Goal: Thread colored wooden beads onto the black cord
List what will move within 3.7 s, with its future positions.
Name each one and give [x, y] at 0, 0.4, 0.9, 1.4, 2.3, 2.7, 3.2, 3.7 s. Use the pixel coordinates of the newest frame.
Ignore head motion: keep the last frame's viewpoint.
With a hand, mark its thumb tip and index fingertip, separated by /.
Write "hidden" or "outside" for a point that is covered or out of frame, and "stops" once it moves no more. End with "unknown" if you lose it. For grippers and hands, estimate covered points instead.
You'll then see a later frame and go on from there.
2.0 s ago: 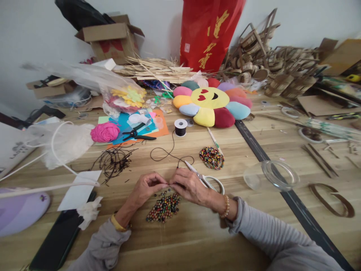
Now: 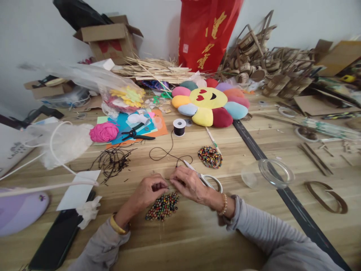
left hand: [168, 189]/[168, 192] [167, 188]/[168, 191] [168, 185]/[168, 185] [165, 183]/[163, 181] [165, 183]/[163, 180] [165, 183]/[164, 181] [167, 185]/[165, 183] [169, 185]/[165, 186]
right hand: [172, 180]/[172, 183] [174, 175]/[174, 178] [174, 169]/[176, 173] [171, 180]/[172, 183] [171, 180]/[172, 184] [171, 180]/[171, 184] [170, 183]/[170, 185] [168, 187]/[169, 186]

